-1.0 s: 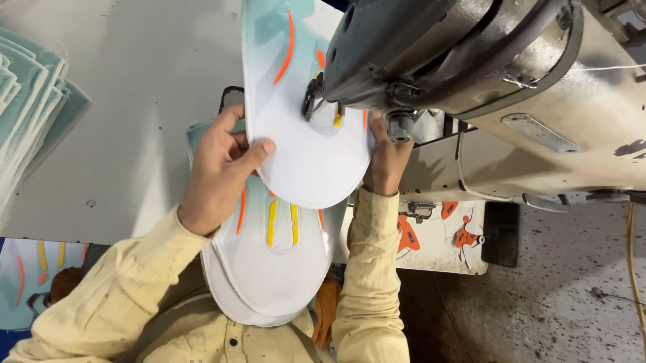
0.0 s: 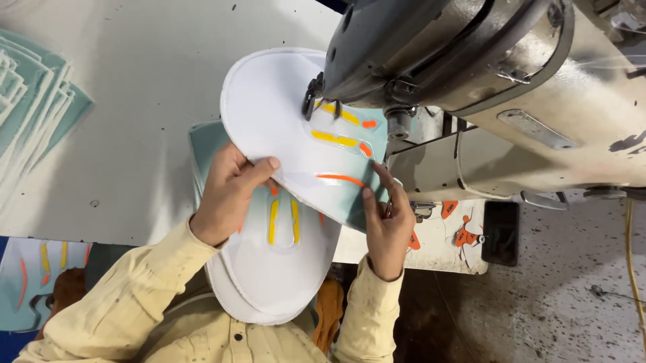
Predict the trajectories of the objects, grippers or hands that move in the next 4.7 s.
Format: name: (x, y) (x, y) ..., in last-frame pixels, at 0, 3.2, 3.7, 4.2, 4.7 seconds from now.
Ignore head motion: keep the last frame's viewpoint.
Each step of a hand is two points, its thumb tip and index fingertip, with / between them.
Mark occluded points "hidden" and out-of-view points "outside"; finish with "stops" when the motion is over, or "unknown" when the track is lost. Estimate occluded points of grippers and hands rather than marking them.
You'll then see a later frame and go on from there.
white and teal shoe upper: (318, 129) (279, 254) stops
left hand: (274, 161)/(281, 145) (222, 245)/(215, 246) (313, 137)/(309, 108) (329, 120)/(311, 95) (242, 119)/(231, 116)
right hand: (368, 190)/(378, 169) outside outside outside outside

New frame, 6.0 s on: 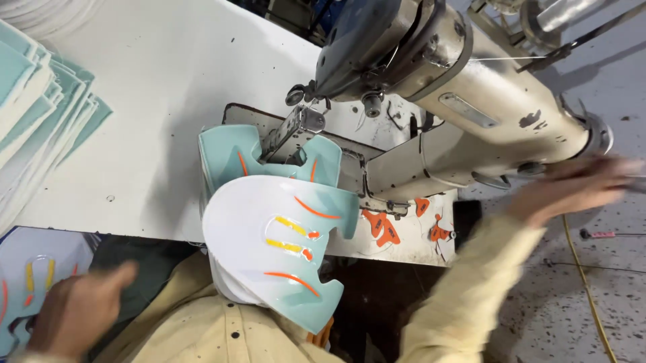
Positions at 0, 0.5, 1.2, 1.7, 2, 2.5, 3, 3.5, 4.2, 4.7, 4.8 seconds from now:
red-handled thread snips: (628, 184) (319, 278) (399, 289) (279, 239) (280, 227) (333, 165) (313, 127) (310, 124) (306, 124) (372, 192) (367, 215)
left hand: (117, 283)/(133, 269) (154, 310)/(179, 276) (258, 267)/(270, 263) (263, 217)/(267, 211) (256, 198)/(254, 194) (275, 118)/(273, 112) (266, 105)/(263, 94) (260, 102)/(256, 91) (259, 113)/(258, 95) (257, 94)/(259, 81) (259, 78)/(260, 64)
right hand: (625, 174)/(588, 163) (293, 283)/(288, 276) (397, 293)/(396, 279) (287, 228)/(272, 243) (289, 215)/(279, 235) (315, 149)/(314, 151) (294, 118)/(301, 116) (290, 115)/(298, 114) (286, 118)/(298, 114) (375, 191)/(385, 192) (360, 209)/(369, 210)

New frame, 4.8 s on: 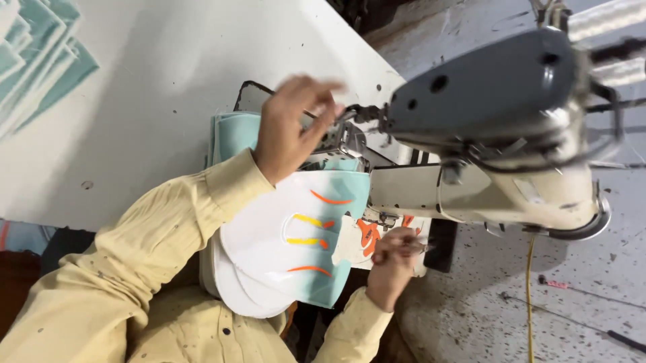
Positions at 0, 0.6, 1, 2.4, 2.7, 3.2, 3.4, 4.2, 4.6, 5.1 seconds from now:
white and teal shoe upper: (300, 231) (321, 245) (339, 205) (353, 144) (351, 144) (349, 147) (348, 147) (355, 146) (365, 150) (362, 153)
red-handled thread snips: (409, 248) (423, 274) (486, 299) (402, 171) (402, 172) (399, 164) (392, 160) (393, 168) (388, 191) (390, 196)
left hand: (341, 106)/(341, 88) (319, 244)/(316, 217) (338, 187)/(344, 155) (359, 192)/(347, 170) (352, 194)/(342, 173) (357, 201)/(346, 171) (358, 195)/(351, 170) (357, 162)/(355, 143) (307, 129)/(347, 130) (343, 186)/(345, 174)
right hand: (402, 240)/(411, 244) (410, 264)/(409, 265) (470, 277)/(472, 279) (402, 167)/(398, 145) (398, 168)/(391, 145) (394, 163)/(387, 143) (390, 162)/(380, 138) (389, 163)/(390, 144) (395, 185)/(405, 156) (400, 192)/(396, 165)

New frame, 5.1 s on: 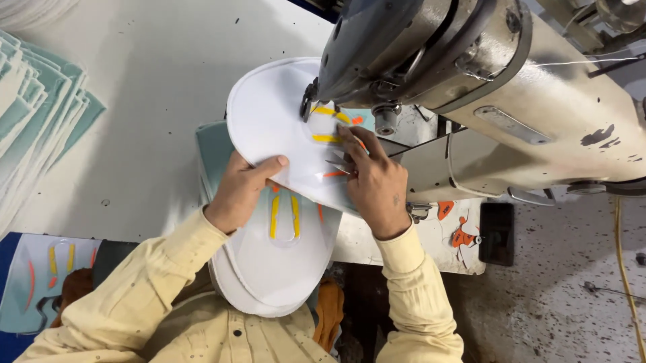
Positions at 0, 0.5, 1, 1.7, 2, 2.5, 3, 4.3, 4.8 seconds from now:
white and teal shoe upper: (313, 127) (321, 131) (323, 142) (311, 141) (316, 136) (318, 89) (284, 103) stops
white and teal shoe upper: (281, 222) (281, 222) (281, 222) (281, 222) (281, 222) (281, 222) (288, 231) (294, 214) (293, 235)
red-handled thread snips: (343, 167) (362, 139) (373, 151) (391, 169) (397, 162) (373, 209) (353, 249) (380, 223) (377, 258)
left hand: (281, 160)/(289, 149) (271, 133)/(277, 114) (274, 115)/(272, 105) (231, 158)/(223, 126) (238, 138)/(229, 108) (252, 96)/(242, 68) (233, 242)/(203, 198) (255, 188)/(256, 164) (253, 211)/(253, 173)
right hand: (357, 162)/(341, 130) (364, 134)/(364, 119) (354, 121)/(366, 116) (364, 161)/(369, 166) (375, 151)/(386, 169) (379, 110)/(385, 101) (340, 238)/(349, 218) (348, 214)/(353, 194) (345, 243)/(364, 217)

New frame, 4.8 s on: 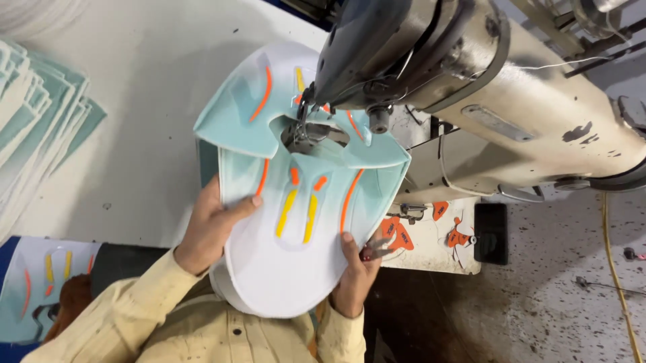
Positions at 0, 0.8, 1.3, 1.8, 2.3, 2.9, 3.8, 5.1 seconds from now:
white and teal shoe upper: (291, 96) (291, 96) (291, 96) (291, 96) (291, 96) (281, 75) (273, 14) hidden
white and teal shoe upper: (296, 217) (298, 204) (292, 209) (293, 199) (296, 179) (308, 155) (308, 155) (304, 117)
red-handled thread snips: (376, 249) (380, 233) (370, 212) (374, 204) (376, 183) (429, 160) (394, 124) (383, 132)
left hand: (256, 201)/(256, 166) (256, 182)/(255, 160) (226, 156)/(257, 146) (235, 146)/(246, 139) (234, 121)/(250, 126) (219, 35)/(244, 52) unknown
right hand: (344, 234)/(363, 210) (348, 222)/(374, 194) (343, 223)/(334, 199) (349, 212)/(338, 186) (351, 190)/(346, 169) (445, 144)/(419, 142) (380, 126)/(394, 111) (360, 121)/(361, 113)

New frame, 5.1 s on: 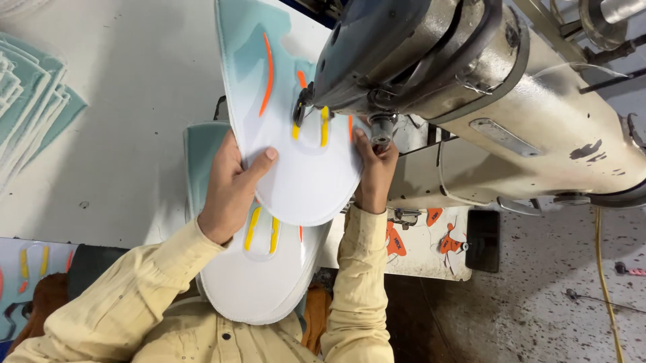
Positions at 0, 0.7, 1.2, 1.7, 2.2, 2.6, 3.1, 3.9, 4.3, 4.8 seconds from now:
white and teal shoe upper: (301, 129) (315, 127) (318, 138) (319, 151) (313, 161) (313, 140) (293, 113) stops
white and teal shoe upper: (262, 240) (262, 240) (262, 240) (262, 240) (262, 240) (262, 240) (262, 240) (275, 232) (285, 208) (297, 173)
red-handled thread snips: (382, 145) (369, 194) (344, 215) (318, 239) (377, 203) (388, 186) (381, 234) (351, 249) (366, 224) (377, 188)
left hand: (272, 151)/(270, 122) (280, 175)/(273, 146) (272, 166)/(278, 150) (277, 213)/(275, 182) (219, 175)/(214, 141) (223, 140)/(216, 107) (169, 148)/(162, 122) (232, 247)/(227, 195) (238, 194)/(245, 175) (251, 161)/(253, 134)
right hand: (359, 133)/(360, 123) (344, 175)/(351, 165) (376, 196)/(375, 182) (304, 226)/(324, 200) (363, 192)/(366, 186) (363, 171)/(361, 176) (364, 222)/(365, 220) (338, 244)/(331, 226) (340, 213)/(344, 198) (350, 179)/(350, 170)

